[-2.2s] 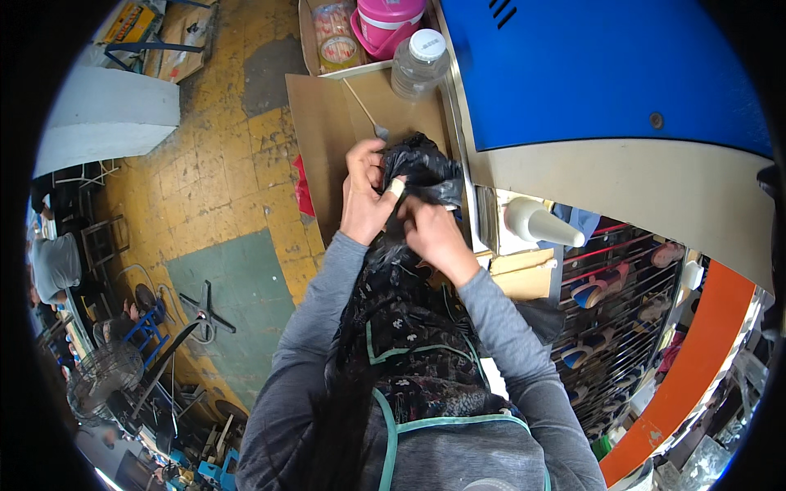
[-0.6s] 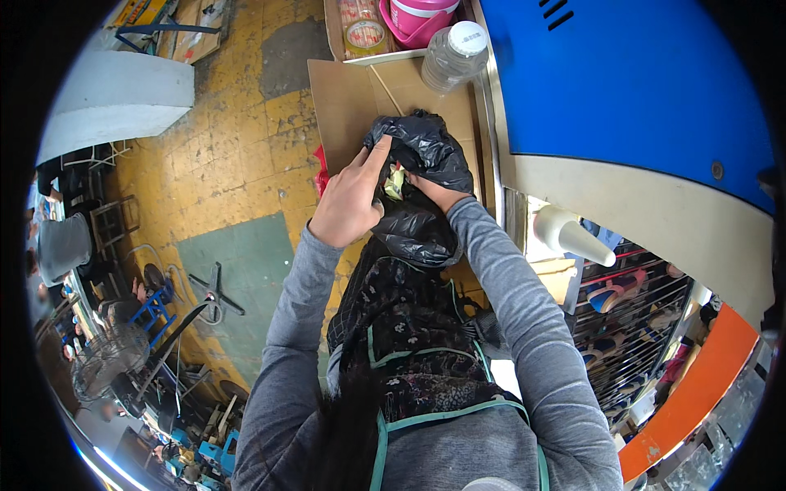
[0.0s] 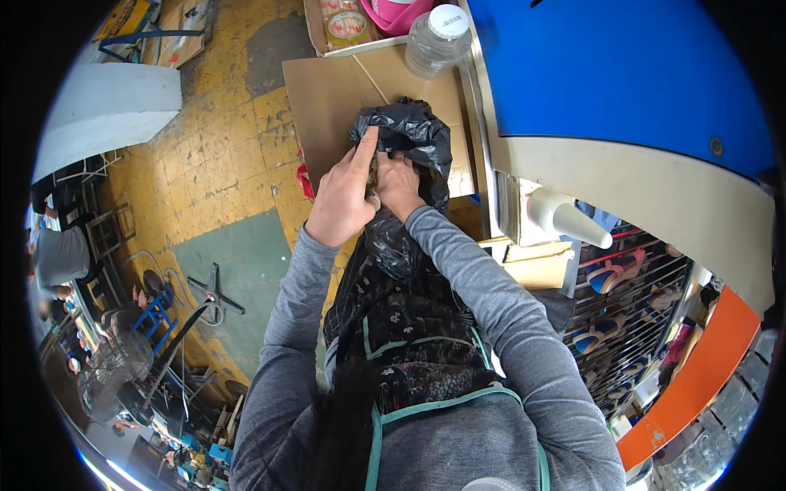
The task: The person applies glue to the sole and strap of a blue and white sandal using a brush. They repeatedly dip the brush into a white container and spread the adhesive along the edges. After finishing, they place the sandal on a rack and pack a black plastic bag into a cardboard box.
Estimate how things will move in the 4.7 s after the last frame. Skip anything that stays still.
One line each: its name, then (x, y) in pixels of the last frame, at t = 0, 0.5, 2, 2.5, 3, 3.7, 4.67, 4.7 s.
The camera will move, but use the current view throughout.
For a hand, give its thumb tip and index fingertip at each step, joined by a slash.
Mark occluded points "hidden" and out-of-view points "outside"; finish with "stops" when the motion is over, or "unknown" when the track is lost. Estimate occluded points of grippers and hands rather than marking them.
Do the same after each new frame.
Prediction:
black plastic bag: (408, 160) (394, 163) (394, 172) (406, 173) stops
masking tape roll: hidden hidden hidden hidden hidden (574, 188) (604, 209) (609, 217)
handful of small yellowish packets: hidden hidden (407, 168) (428, 183) (454, 329) hidden hidden hidden
left hand: (365, 193)/(371, 125) (349, 189)/(354, 122) (446, 328)/(457, 322) (423, 310)/(463, 305) (436, 304)/(469, 297) (438, 326)/(454, 333) (624, 298)/(639, 289) (629, 306)/(643, 297)
right hand: (371, 187)/(379, 159) (368, 178)/(372, 165) (396, 158)/(405, 144) (422, 178)/(411, 150) (460, 338)/(447, 314) (571, 229)/(594, 207) (580, 193)/(580, 190) (583, 197)/(584, 192)

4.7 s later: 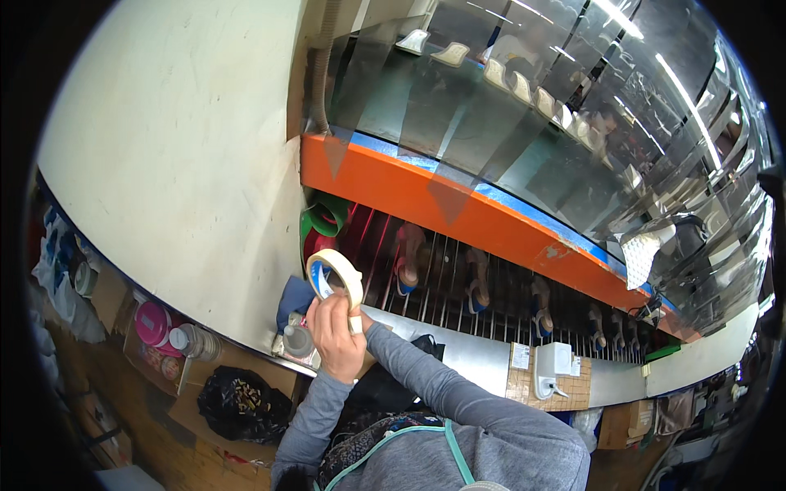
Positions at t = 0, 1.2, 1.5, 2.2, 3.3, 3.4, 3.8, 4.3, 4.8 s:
black plastic bag: (243, 403) (243, 403) (243, 403) (243, 403) (243, 403) (243, 403) (243, 405) (253, 389) (250, 384)
masking tape roll: (334, 279) (588, 74) (585, 71) (514, 95) hidden hidden hidden hidden hidden
left hand: (350, 308)/(342, 295) (280, 367)/(256, 348) (282, 367)/(263, 345) (275, 362)/(258, 340) (187, 466)/(174, 463) (204, 457)/(191, 453) (248, 431)/(221, 418) (259, 430)/(212, 415) (258, 422)/(206, 413)
right hand: (321, 291)/(321, 287) (602, 74)/(602, 76) (595, 72)/(596, 74) (523, 94)/(527, 91) (473, 300)/(456, 278) (428, 383)/(403, 376) (250, 400)/(247, 398) (252, 377)/(248, 378) (275, 399)/(251, 397)

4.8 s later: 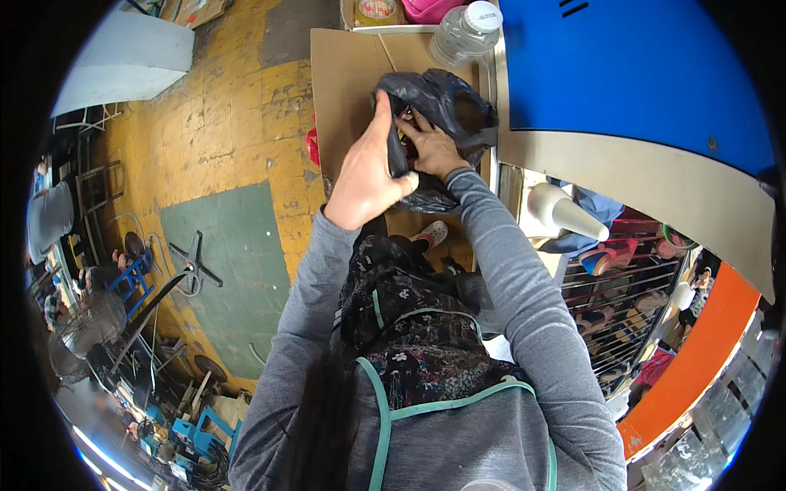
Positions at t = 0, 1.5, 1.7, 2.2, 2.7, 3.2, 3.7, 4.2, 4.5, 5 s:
black plastic bag: (436, 129) (436, 140) (402, 133) (408, 101) (450, 129) (457, 119) (459, 119) (453, 118) (451, 125) (449, 144)
few small yellow and brown packets: hidden hidden hidden hidden (451, 128) (474, 121) (452, 300) hidden hidden hidden
left hand: (407, 175)/(377, 89) (403, 185)/(387, 100) (404, 187)/(376, 98) (400, 158)/(445, 80) (421, 133)/(456, 105) (420, 121)/(439, 106) (417, 115)/(435, 93) (420, 113)/(427, 90) (436, 136)/(432, 98) (395, 175)/(404, 70)
right hand: (412, 155)/(400, 122) (413, 152)/(410, 129) (413, 144)/(420, 142) (423, 89)/(414, 93) (455, 108)/(434, 102) (458, 117)/(458, 126) (443, 307)/(444, 299) (487, 289)/(475, 271) (440, 163)/(458, 135) (467, 130)/(465, 117)

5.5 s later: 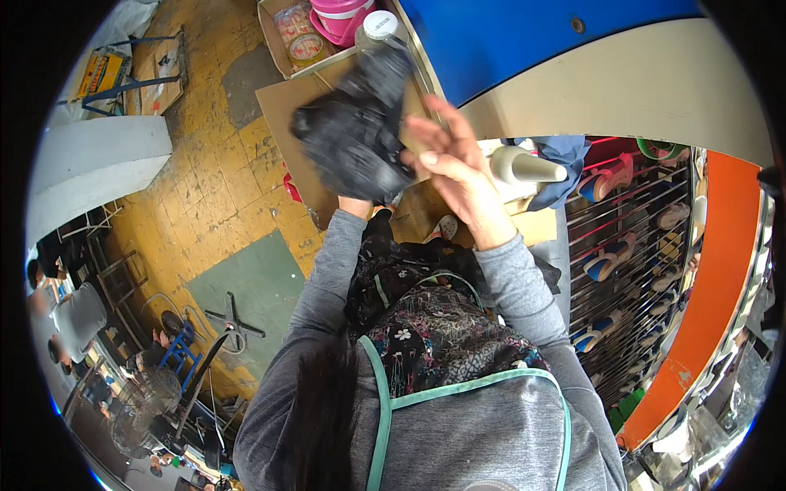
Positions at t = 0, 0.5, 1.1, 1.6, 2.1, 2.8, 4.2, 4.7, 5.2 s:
black plastic bag: (354, 133) (342, 152) (340, 153) (424, 184) (402, 197) (242, 244) (348, 153) (352, 167) (328, 184)
large folded cardboard sheet: (295, 153) (295, 153) (295, 153) (295, 153) (295, 153) (328, 143) (372, 125) (382, 117) (375, 115)
red plastic bag: (291, 188) (291, 188) (291, 188) (291, 188) (291, 188) (291, 188) (291, 188) (327, 153) (292, 183)
left hand: (381, 154)/(375, 136) (372, 164)/(376, 153) (362, 162)/(379, 153) (397, 207)/(399, 176) (345, 205)/(380, 180) (242, 244)/(237, 234) (338, 152)/(333, 144) (350, 180)/(345, 177) (320, 209)/(325, 190)
right hand: (423, 156)/(427, 110) (400, 190)/(403, 161) (427, 192)/(409, 181) (429, 235)/(401, 216) (418, 217)/(425, 178) (341, 233)/(314, 220) (379, 191)/(389, 188) (387, 191)/(394, 191) (386, 194)/(392, 192)

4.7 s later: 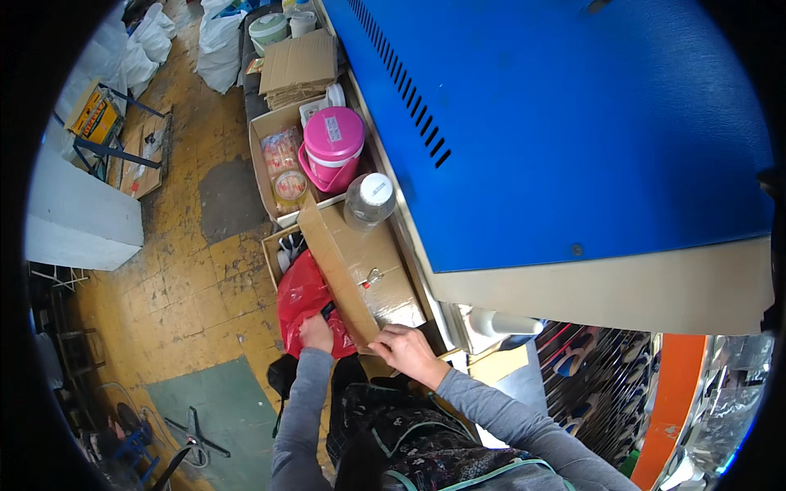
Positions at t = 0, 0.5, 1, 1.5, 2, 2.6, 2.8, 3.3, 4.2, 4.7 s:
black plastic bag: (328, 311) (311, 331) stops
black fabric pouch with strap: hidden hidden hidden (401, 393) (383, 385) (391, 376) (396, 378) (472, 464) (526, 428) (507, 429)
large folded cardboard sheet: (366, 273) (360, 270) (336, 287) stops
red plastic bag: (309, 301) (281, 333) stops
left hand: (326, 324)/(322, 320) (305, 356)/(308, 337) (351, 405)/(357, 406) (404, 440)/(406, 425) (410, 460)/(419, 441) (345, 395)/(342, 373) (362, 358)/(353, 355) (412, 445)/(430, 431) (496, 410)/(502, 414) (491, 416)/(491, 411)
right hand: (373, 345)/(380, 344) (373, 348)/(378, 346) (393, 366)/(396, 353) (414, 373)/(408, 393) (403, 375)/(389, 377) (407, 358)/(391, 364) (396, 354)/(379, 363) (456, 427)/(456, 386) (497, 453)/(525, 433) (505, 442)/(515, 435)

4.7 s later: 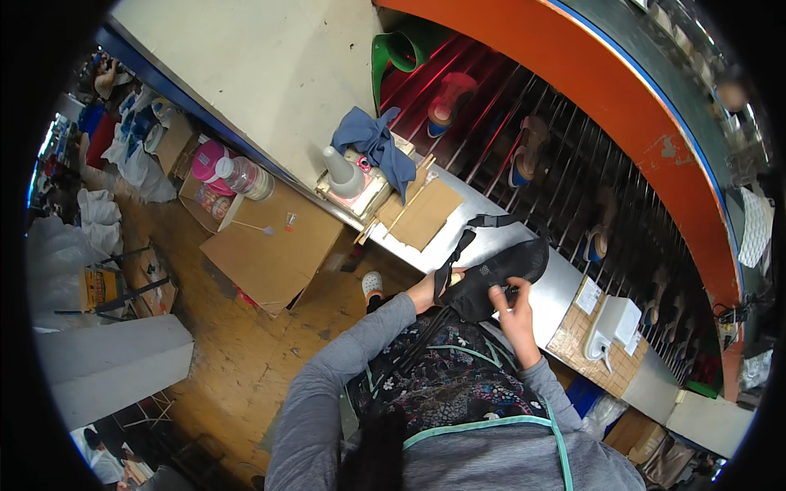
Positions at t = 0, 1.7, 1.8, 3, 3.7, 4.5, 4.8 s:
black fabric pouch with strap: (494, 280) hidden hidden hidden hidden (465, 254) (465, 254)
large folded cardboard sheet: (273, 248) (275, 223) (273, 223) (268, 225) (262, 230) (279, 247) (277, 245)
red plastic bag: (246, 298) (270, 264) (273, 262) (286, 265) (284, 261) hidden hidden
left hand: (464, 275)/(471, 271) (296, 268)/(272, 253) (303, 265)/(279, 248) (315, 270)/(301, 252) (306, 258)/(284, 239) (274, 289)/(257, 299) (275, 292)/(254, 302)
right hand: (489, 294)/(507, 282) (312, 251)/(283, 229) (311, 251)/(280, 226) (304, 267)/(280, 240) (295, 278)/(268, 255) (328, 293)/(305, 276) (329, 295)/(300, 273)

